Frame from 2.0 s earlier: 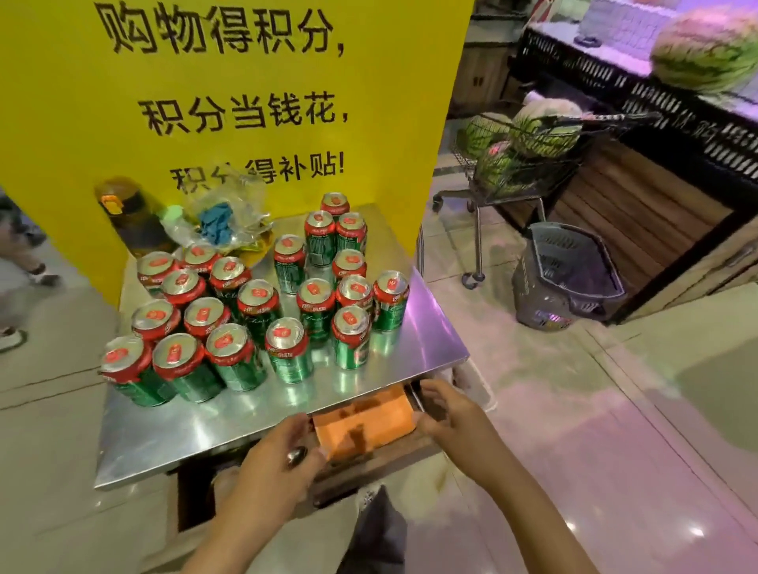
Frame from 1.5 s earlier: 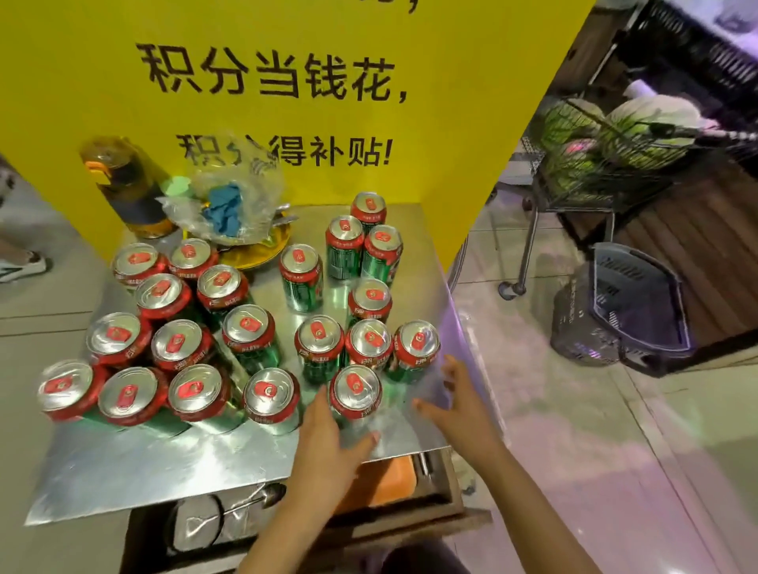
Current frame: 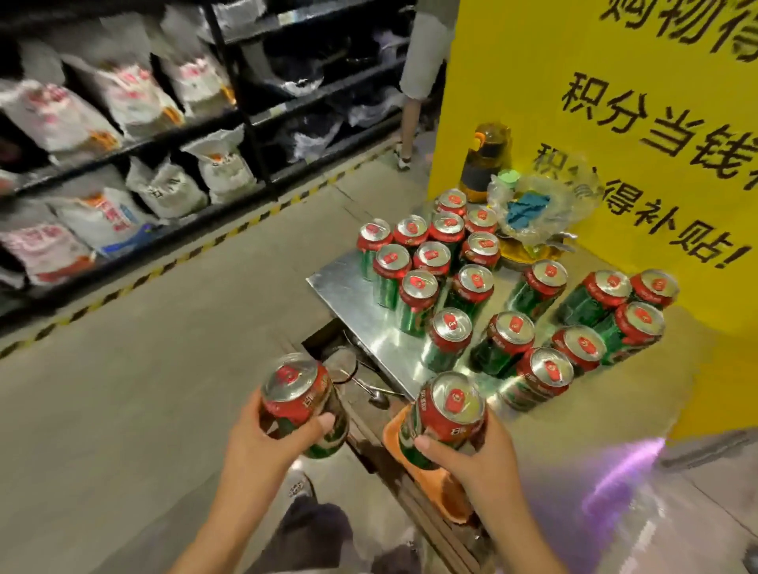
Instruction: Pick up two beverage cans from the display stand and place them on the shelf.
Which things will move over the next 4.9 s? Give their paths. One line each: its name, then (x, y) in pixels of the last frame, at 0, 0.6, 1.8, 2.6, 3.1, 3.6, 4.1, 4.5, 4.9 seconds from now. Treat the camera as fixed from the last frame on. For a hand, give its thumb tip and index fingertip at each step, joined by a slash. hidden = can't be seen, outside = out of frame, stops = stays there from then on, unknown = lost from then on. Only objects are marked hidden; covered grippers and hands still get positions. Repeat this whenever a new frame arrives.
short green and red beer can: (304, 406) outside outside outside outside outside outside outside outside
short green and red beer can: (442, 420) (122, 306) outside outside outside outside outside outside outside
left hand: (336, 423)/(306, 382) outside outside outside outside outside outside outside outside
right hand: (406, 454)/(441, 394) (73, 333)/(120, 284) outside outside outside outside outside outside outside

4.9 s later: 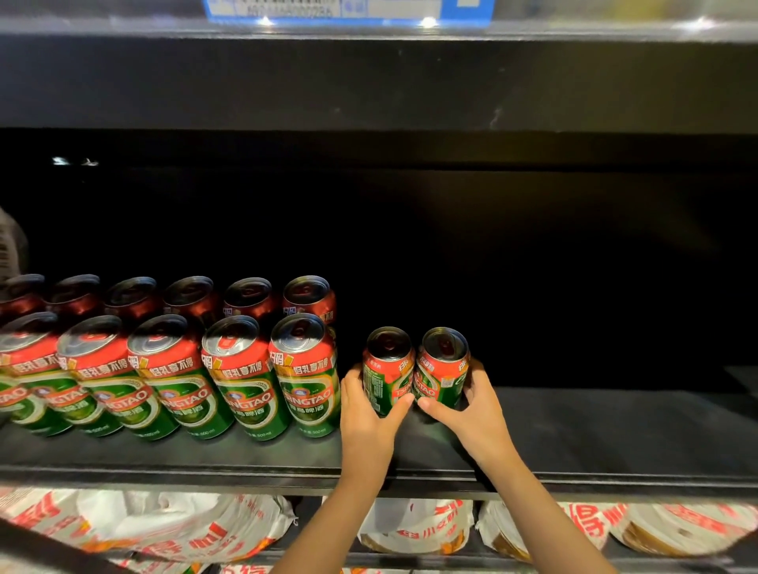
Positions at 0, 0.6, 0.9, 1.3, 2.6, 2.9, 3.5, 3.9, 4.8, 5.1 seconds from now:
short green and red beer can: (388, 370) (390, 372) (391, 371) (391, 368) (386, 364) (383, 362) (374, 358) stops
short green and red beer can: (442, 370) (443, 369) (444, 366) (443, 364) (439, 362) (434, 364) (425, 361) (423, 356) stops
left hand: (413, 394)/(374, 368) (415, 398)/(374, 364) (411, 395)/(375, 366) (407, 394)/(378, 370) (398, 392)/(357, 369) (391, 391)/(354, 369) (383, 386)/(348, 370) (379, 384)/(353, 374) (391, 424)/(368, 395) outside/(404, 524)
right hand: (418, 403)/(448, 360) (423, 399)/(447, 364) (426, 398)/(449, 363) (429, 394)/(448, 362) (425, 392)/(449, 361) (425, 395)/(441, 364) (418, 393)/(438, 363) (414, 387)/(433, 360) (447, 429)/(458, 394) outside

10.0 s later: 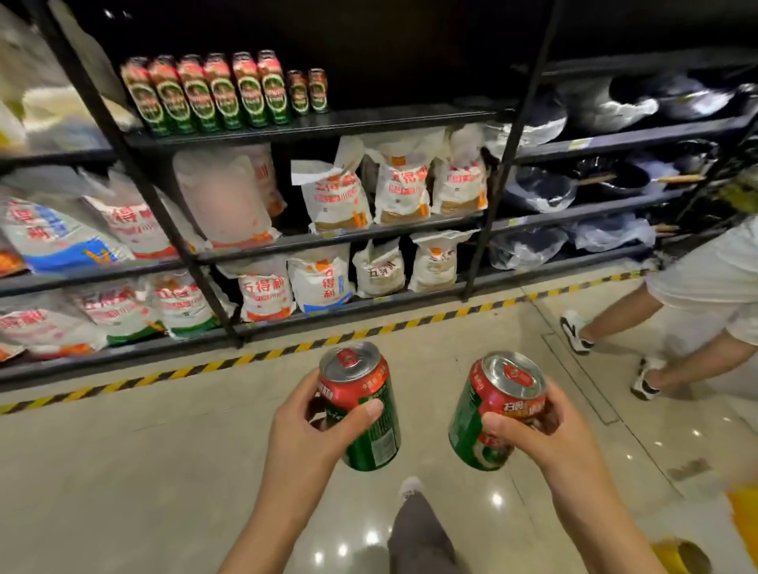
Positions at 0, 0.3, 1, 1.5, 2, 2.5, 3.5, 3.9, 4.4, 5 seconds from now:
short green and red beer can: (359, 406) (355, 274) (293, 168) (301, 126) (305, 109) (305, 105) (306, 116) stops
short green and red beer can: (496, 411) (448, 258) (355, 150) (342, 116) (332, 98) (327, 95) (328, 103) stops
left hand: (379, 411)/(358, 361) (373, 257)/(350, 236) (303, 150)/(290, 141) (311, 113)/(296, 101) (314, 96)/(299, 89) (314, 92)/(300, 84) (314, 115)/(297, 102) stops
right hand: (494, 441)/(499, 374) (442, 264)/(446, 238) (346, 144)/(354, 139) (330, 118)/(340, 105) (323, 97)/(330, 87) (318, 95)/(325, 83) (321, 111)/(327, 93) (321, 111)/(327, 97) (322, 112)/(327, 94) (322, 115)/(330, 100)

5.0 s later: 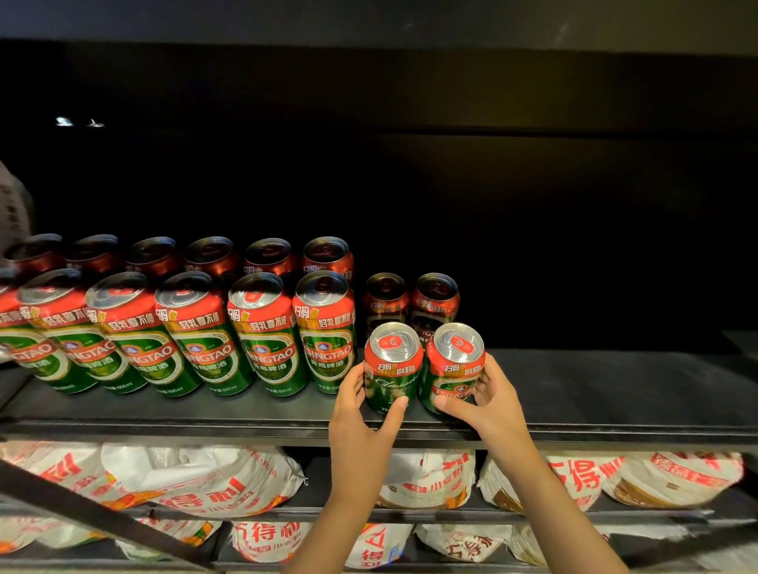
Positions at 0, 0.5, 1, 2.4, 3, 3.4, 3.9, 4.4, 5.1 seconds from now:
short green and red beer can: (392, 367) (395, 368) (392, 370) (391, 369) (395, 368) (393, 368) (394, 366) (389, 360) (388, 352)
short green and red beer can: (452, 368) (453, 368) (452, 368) (453, 368) (455, 369) (453, 369) (452, 367) (444, 361) (442, 352)
left hand: (402, 399)/(369, 360) (413, 396)/(368, 352) (401, 393)/(362, 356) (416, 394)/(374, 355) (420, 390)/(375, 361) (406, 401)/(371, 363) (411, 396)/(373, 361) (404, 395)/(367, 361) (401, 385)/(364, 359)
right hand: (430, 401)/(454, 351) (431, 402)/(453, 352) (431, 402)/(452, 352) (430, 400)/(455, 350) (432, 403)/(453, 354) (432, 402)/(453, 352) (427, 402)/(455, 353) (426, 398)/(458, 350) (424, 386)/(453, 344)

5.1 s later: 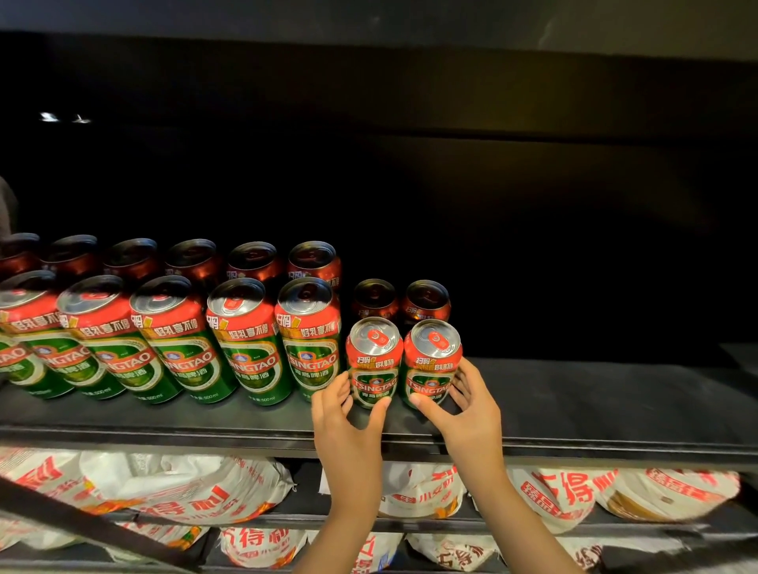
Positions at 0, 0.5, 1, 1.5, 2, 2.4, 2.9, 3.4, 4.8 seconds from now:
left hand: (388, 397)/(351, 369) (382, 404)/(352, 369) (477, 498)/(491, 468) outside unknown
right hand: (411, 397)/(442, 356) (411, 401)/(440, 352) outside/(586, 548) unknown

